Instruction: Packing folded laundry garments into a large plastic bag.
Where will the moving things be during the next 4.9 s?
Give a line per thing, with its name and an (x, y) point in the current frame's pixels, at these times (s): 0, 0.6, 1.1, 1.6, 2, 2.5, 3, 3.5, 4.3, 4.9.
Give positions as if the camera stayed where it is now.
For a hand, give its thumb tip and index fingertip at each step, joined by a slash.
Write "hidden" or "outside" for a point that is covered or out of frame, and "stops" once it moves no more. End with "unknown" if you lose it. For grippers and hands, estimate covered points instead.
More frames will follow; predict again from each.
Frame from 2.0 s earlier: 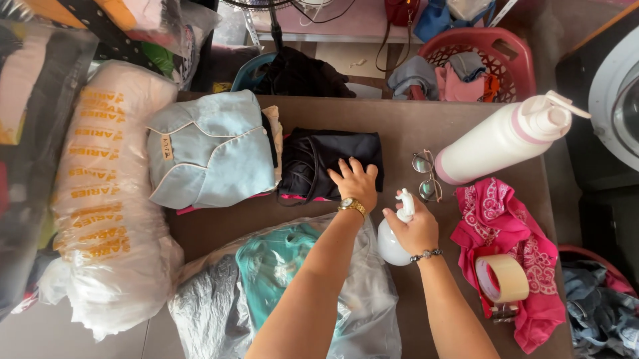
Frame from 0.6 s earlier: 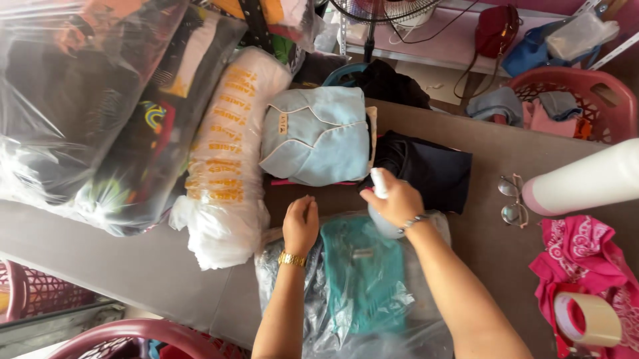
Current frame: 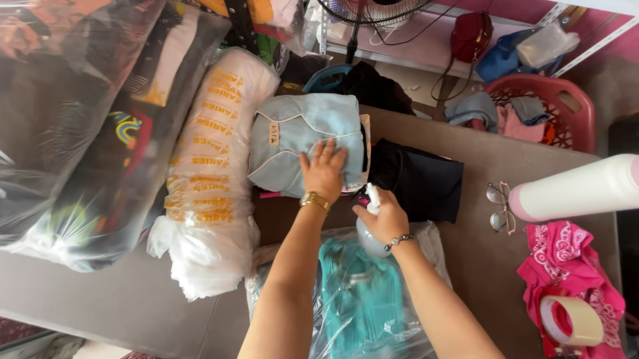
light blue collared shirt: (305, 140) (305, 140) (305, 143) (304, 147) (285, 142) (300, 147) (284, 143) (299, 149) (283, 142) (292, 148)
stack of folded black, cream and red garments: (363, 155) (363, 155) (364, 145) (365, 146) (339, 143) (364, 144) (342, 137) (359, 146) (344, 138) (352, 143)
left hand: (343, 177)/(345, 149) (350, 177)/(353, 146) (358, 156)/(352, 149) (358, 172)/(364, 153) (320, 145)/(319, 141) (363, 171)/(362, 161) (333, 151)/(332, 145) (352, 163)/(353, 162) (339, 155)/(336, 143) (346, 157)/(345, 155)

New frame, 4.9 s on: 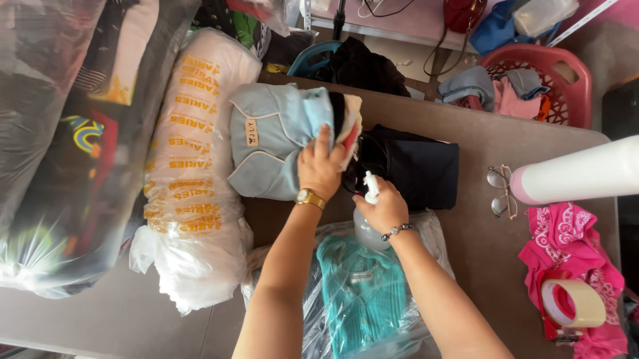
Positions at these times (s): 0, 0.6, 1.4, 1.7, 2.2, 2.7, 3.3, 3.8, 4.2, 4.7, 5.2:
translucent white spray bottle: (370, 221) (370, 223) (519, 275) (526, 277) stops
light blue collared shirt: (280, 140) (282, 139) (294, 136) (294, 136) (294, 136) (294, 136) (280, 129) (306, 171) (398, 281) (401, 312) (390, 316)
stack of folded black, cream and red garments: (345, 130) (351, 136) (313, 146) stops
left hand: (340, 147)/(339, 145) (339, 174)/(346, 157) (369, 324)/(355, 289) (360, 325)/(348, 291) (379, 327)/(355, 289) (372, 160)/(339, 133) (315, 143)/(310, 130) (333, 206)/(329, 191) (431, 336)/(428, 321) outside outside/(338, 350)
right hand: (355, 198)/(367, 180) (360, 199)/(375, 180) (535, 267)/(571, 262) (528, 295)/(613, 305) outside/(463, 349) outside/(451, 344) (464, 339)/(462, 316) (436, 261)/(401, 242) (447, 321)/(446, 299) (465, 302)/(451, 301) (437, 346)/(434, 320)

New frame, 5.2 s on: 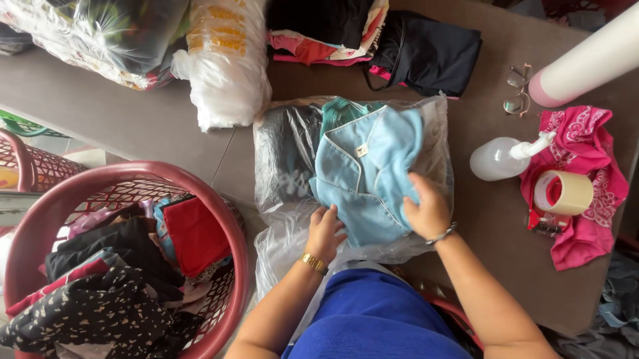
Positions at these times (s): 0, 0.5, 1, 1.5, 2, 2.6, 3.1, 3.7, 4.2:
light blue collared shirt: (369, 174) (359, 168) (448, 192) (502, 216) (401, 206) (416, 166) (417, 164) (413, 152) (408, 143)
large clear plastic bag with clothes: (334, 194) (334, 194) (344, 186) (336, 181) (315, 164) (361, 175) (360, 178) (361, 174) (358, 172)
left hand: (335, 204)/(324, 207) (350, 198)/(352, 201) (362, 260)/(358, 242) (392, 210)/(393, 214) (379, 139)/(385, 145) (442, 270)/(436, 269) (431, 260)/(426, 257) (425, 264)/(424, 253) (419, 274)/(422, 269)
right hand: (405, 200)/(405, 176) (351, 224)/(371, 173) (413, 205)/(419, 189) (412, 213)/(406, 202) (416, 207)/(399, 203) (399, 198)/(405, 177) (425, 191)/(450, 161) (430, 154)/(447, 137) (427, 160)/(423, 161)

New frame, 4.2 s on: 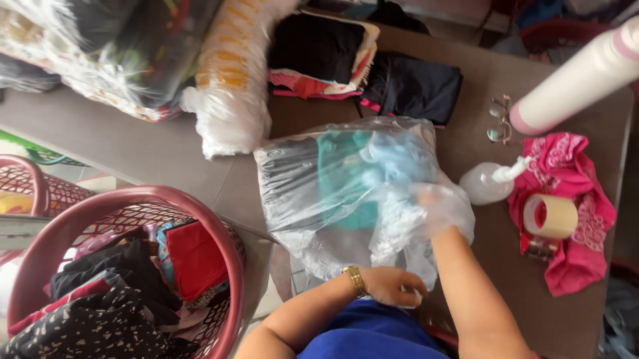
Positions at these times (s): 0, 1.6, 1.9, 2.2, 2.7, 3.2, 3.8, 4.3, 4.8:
light blue collared shirt: (399, 170) (404, 156) (388, 142) (388, 142) (388, 142) (397, 146) (411, 135) (400, 133) (398, 123)
large clear plastic bag with clothes: (357, 197) (359, 192) (349, 187) (348, 174) (355, 177) (361, 180) (360, 176) (354, 174) (357, 160)
left hand: (418, 298)/(422, 294) (331, 183)/(328, 179) (310, 168)/(329, 162) (361, 200)/(371, 162) (393, 195)/(388, 184) (387, 231)/(382, 206) (415, 203)/(393, 153) (412, 222)/(408, 180) (391, 224)/(400, 189)
right hand: (419, 185)/(416, 186) (397, 217)/(412, 204) (382, 204)/(387, 185) (402, 194)/(397, 173) (420, 190)/(422, 180) (425, 168)/(423, 177) (412, 182)/(410, 170) (372, 158)/(411, 123) (376, 186)/(390, 154)

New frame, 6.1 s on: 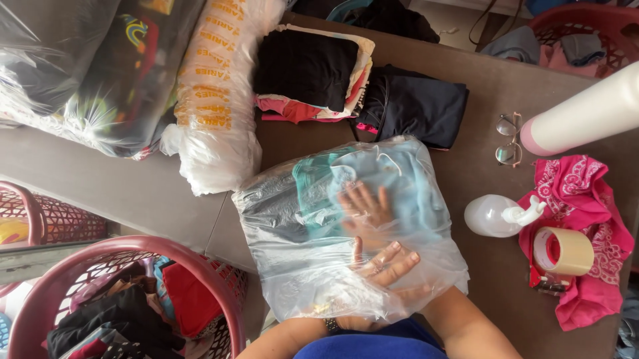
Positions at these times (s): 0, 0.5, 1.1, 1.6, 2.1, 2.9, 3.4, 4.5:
light blue collared shirt: (389, 189) (379, 186) (393, 184) (380, 187) (379, 174) (369, 195) (384, 195) (375, 207)
large clear plastic bag with clothes: (347, 231) (345, 228) (351, 227) (345, 232) (344, 222) (346, 236) (350, 244) (345, 243)
left hand: (405, 312)/(423, 288) (398, 293)/(412, 256) (400, 255)/(406, 200) (390, 298)/(404, 278) (408, 282)/(412, 260) (405, 291)/(410, 267) (390, 298)/(400, 269) (396, 298)/(411, 285)
right hand: (343, 217)/(342, 192) (375, 185)/(385, 157) (393, 254)/(399, 231) (363, 190)/(394, 150) (360, 194)/(376, 165) (384, 232)/(396, 201) (395, 235)/(417, 208) (360, 259)/(365, 231)

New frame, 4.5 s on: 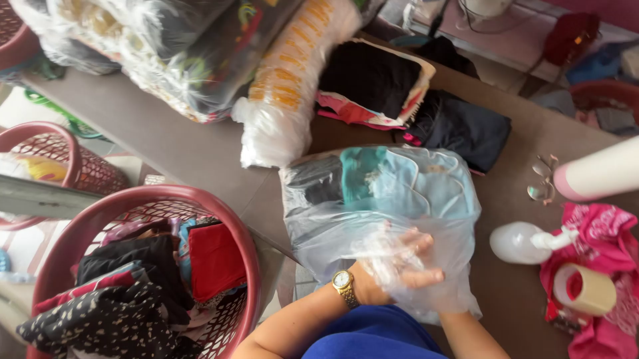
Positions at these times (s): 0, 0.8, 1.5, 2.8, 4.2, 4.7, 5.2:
large clear plastic bag with clothes: (379, 227) (383, 219) (391, 215) (379, 227) (373, 225) (378, 225) (377, 228)
left hand: (417, 287)/(438, 274) (419, 300)/(437, 287) (438, 319)/(453, 295) (393, 309)/(374, 298) (338, 265)/(335, 262) (340, 274)/(338, 262) (338, 285)/(332, 284)
right hand: (385, 251)/(397, 225) (429, 225)/(454, 210) (430, 189)/(449, 173) (389, 251)/(402, 225) (369, 202)/(387, 168) (375, 194)/(395, 165) (403, 252)/(421, 227)

